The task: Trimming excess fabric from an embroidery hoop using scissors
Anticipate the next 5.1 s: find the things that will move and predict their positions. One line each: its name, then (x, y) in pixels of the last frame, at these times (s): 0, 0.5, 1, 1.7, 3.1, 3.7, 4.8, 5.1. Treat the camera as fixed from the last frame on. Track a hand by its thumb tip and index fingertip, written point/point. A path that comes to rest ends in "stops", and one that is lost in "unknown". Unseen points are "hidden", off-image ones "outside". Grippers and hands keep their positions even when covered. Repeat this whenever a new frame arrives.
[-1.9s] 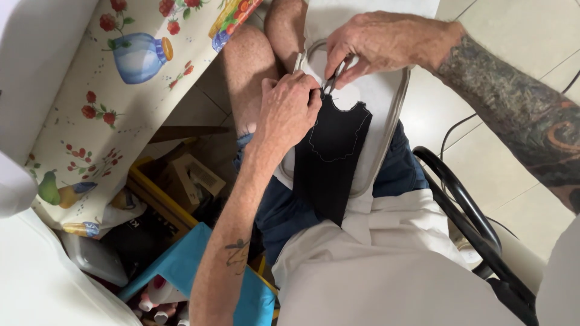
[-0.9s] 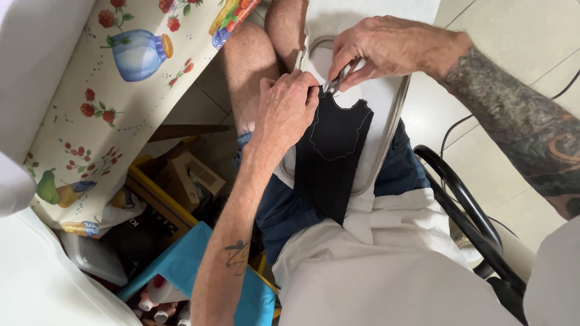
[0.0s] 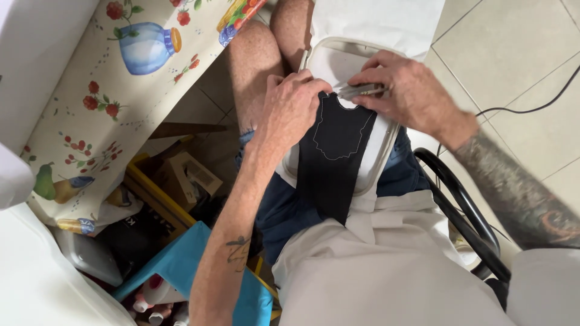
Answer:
small metal thread scissors: (357, 90) (348, 99) (343, 98) (341, 96) (442, 119) (372, 79) (380, 82) (372, 80)
left hand: (316, 95)/(327, 93) (328, 96)/(326, 96) (321, 93)/(329, 90) (317, 93)/(325, 86) (343, 89)/(354, 82) (343, 86)/(341, 88) (346, 97)/(342, 90) (340, 91)/(340, 86)
right hand: (357, 104)/(352, 84) (342, 106)/(339, 90) (336, 102)/(332, 89) (332, 103)/(328, 90) (423, 134)/(417, 116) (367, 95)/(357, 77) (371, 99)/(364, 80) (363, 97)/(355, 82)

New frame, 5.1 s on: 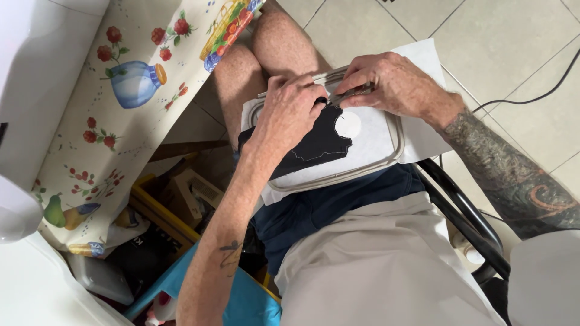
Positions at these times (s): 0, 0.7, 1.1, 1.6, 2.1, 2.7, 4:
small metal thread scissors: (351, 92) (352, 96) (344, 100) (347, 103) (337, 104) (332, 106) (329, 100)
left hand: (323, 105)/(322, 100) (322, 105)/(322, 98) (322, 104)/(321, 99) (319, 103)/(320, 97) (318, 104)/(319, 97) (312, 103)/(316, 95) (307, 112)/(305, 108)
right hand: (343, 109)/(335, 95) (344, 112)/(338, 98) (333, 115)/(328, 103) (337, 115)/(333, 102) (327, 114)/(320, 104) (322, 116)/(317, 106) (325, 114)/(316, 107)

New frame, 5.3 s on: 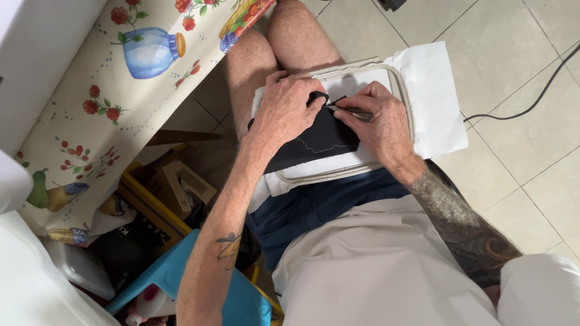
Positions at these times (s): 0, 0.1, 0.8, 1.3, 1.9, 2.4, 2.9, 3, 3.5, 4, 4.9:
small metal thread scissors: (350, 111) (353, 114) (337, 117) (336, 117) (334, 117) (342, 112) (336, 99) (337, 99) (332, 97) (329, 100) (327, 100)
left hand: (320, 100)/(324, 95) (320, 99)/(323, 94) (312, 105)/(312, 100) (310, 106)/(311, 101) (308, 104)/(310, 100) (306, 105)/(310, 100) (314, 114)/(310, 103) (314, 118)/(311, 103) (305, 102)/(309, 101) (303, 101)/(308, 97) (301, 109)/(307, 107)
right hand: (335, 113)/(338, 102) (337, 116)/(341, 103) (325, 119)/(329, 106) (322, 118)/(325, 108) (321, 119)/(324, 107) (326, 122)/(328, 106) (331, 116)/(321, 102) (332, 115)/(323, 101) (325, 114)/(317, 104) (323, 113)/(318, 105) (319, 115)/(312, 106)

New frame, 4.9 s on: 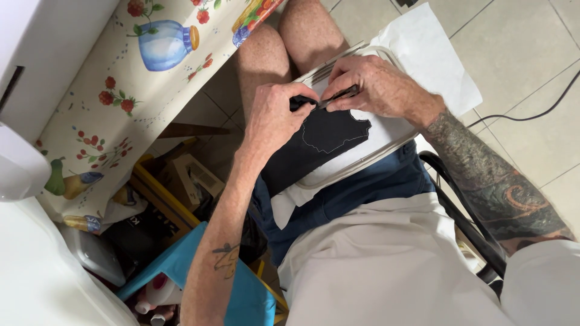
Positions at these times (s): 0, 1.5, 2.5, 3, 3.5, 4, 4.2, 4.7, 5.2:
small metal thread scissors: (338, 96) (331, 102) (364, 65) (423, 105) (346, 76) (344, 80) (345, 80) (363, 68) (346, 63)
left hand: (311, 104)/(317, 102) (310, 105)/(314, 101) (299, 118)/(308, 115) (316, 93)/(320, 92) (324, 99)/(318, 87) (323, 97)/(319, 89) (321, 96)/(319, 89) (318, 105)/(319, 90) (311, 106)/(314, 94)
right hand: (329, 111)/(322, 102) (321, 117)/(316, 104) (354, 81)/(348, 71) (403, 119)/(403, 102) (345, 94)/(332, 84) (339, 98)/(328, 91) (347, 97)/(334, 87) (352, 76)/(346, 69) (356, 68)/(343, 68)

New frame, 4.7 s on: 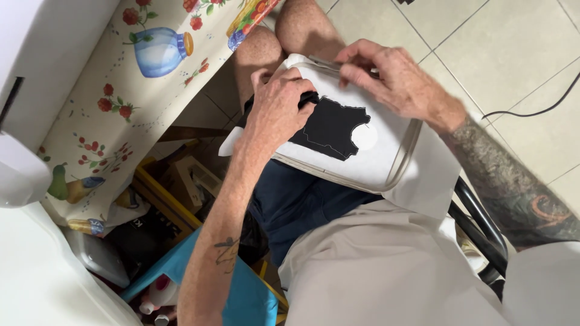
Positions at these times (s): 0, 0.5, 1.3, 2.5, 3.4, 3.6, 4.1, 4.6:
small metal thread scissors: (355, 70) (337, 65) (341, 102) (333, 109) (332, 110) (339, 105) (333, 105) (350, 89)
left hand: (313, 107)/(314, 92) (306, 108)/(309, 96) (307, 96)/(314, 87) (306, 94)/(316, 83) (306, 93)/(314, 82) (303, 93)/(311, 83) (302, 94)/(310, 85) (299, 103)/(317, 84)
right hand: (344, 78)/(339, 71) (347, 70)/(335, 70) (333, 110)/(328, 93) (322, 112)/(325, 95) (321, 110)/(321, 97) (327, 109)/(327, 93) (319, 108)/(319, 94) (341, 104)/(332, 86)

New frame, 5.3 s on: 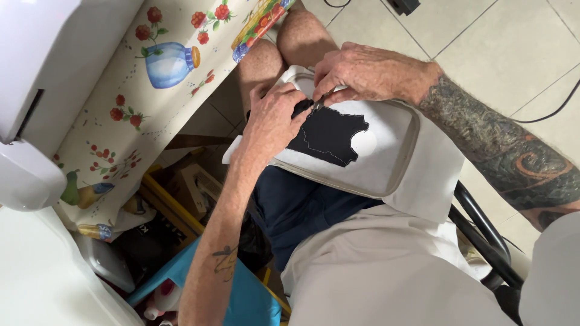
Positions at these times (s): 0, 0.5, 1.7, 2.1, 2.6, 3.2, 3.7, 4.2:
small metal thread scissors: (322, 100) (319, 99) (339, 111) (327, 115) (332, 112) (317, 100) (315, 103) (331, 110)
left hand: (310, 111)/(305, 103) (310, 109)/(305, 102) (301, 113)/(304, 102) (300, 113)/(303, 100) (297, 117)/(305, 103) (301, 126)/(304, 105) (302, 124)/(303, 105) (296, 124)/(301, 106)
right hand: (327, 109)/(315, 104) (324, 108)/(313, 105) (333, 120)/(327, 104) (319, 123)/(316, 109) (324, 121)/(319, 107) (320, 111)/(308, 109) (319, 111)/(308, 109) (322, 120)/(317, 105)

